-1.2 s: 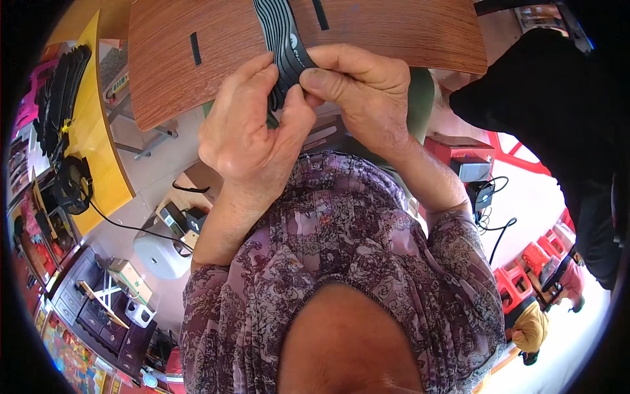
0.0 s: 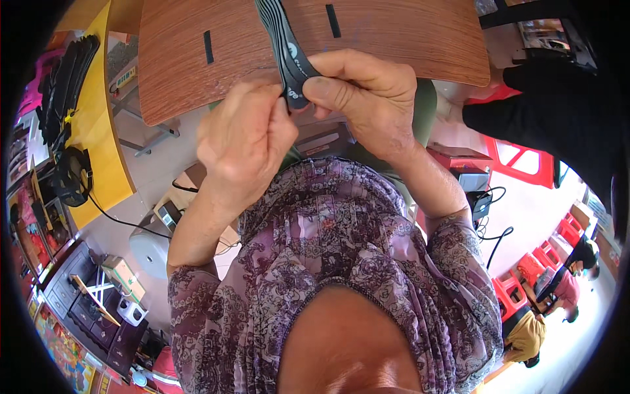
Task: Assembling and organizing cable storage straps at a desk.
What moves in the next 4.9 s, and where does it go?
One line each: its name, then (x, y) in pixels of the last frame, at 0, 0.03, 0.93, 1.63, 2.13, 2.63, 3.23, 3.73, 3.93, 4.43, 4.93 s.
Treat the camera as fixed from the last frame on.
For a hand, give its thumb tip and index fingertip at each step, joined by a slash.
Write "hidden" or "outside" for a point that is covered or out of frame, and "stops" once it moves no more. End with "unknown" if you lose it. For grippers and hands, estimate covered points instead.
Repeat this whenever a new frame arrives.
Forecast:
stack of grey Wrap-It straps: (285, 51) (286, 50) (306, 40) outside outside outside (264, 48) (263, 27) (265, 10) (268, 29) (267, 30)
stack of grey Wrap-It straps: hidden hidden (215, 78) (40, 130) outside outside outside stops
left hand: (279, 99)/(280, 89) (273, 97)/(276, 90) (174, 120)/(159, 89) unknown
right hand: (311, 85)/(300, 74) (310, 85)/(299, 73) (371, 51)/(362, 42) outside outside (395, 3)/outside (346, 28)/(341, 25) (344, 10)/(345, 7) outside (347, 12)/(346, 13) (345, 14)/(343, 13)

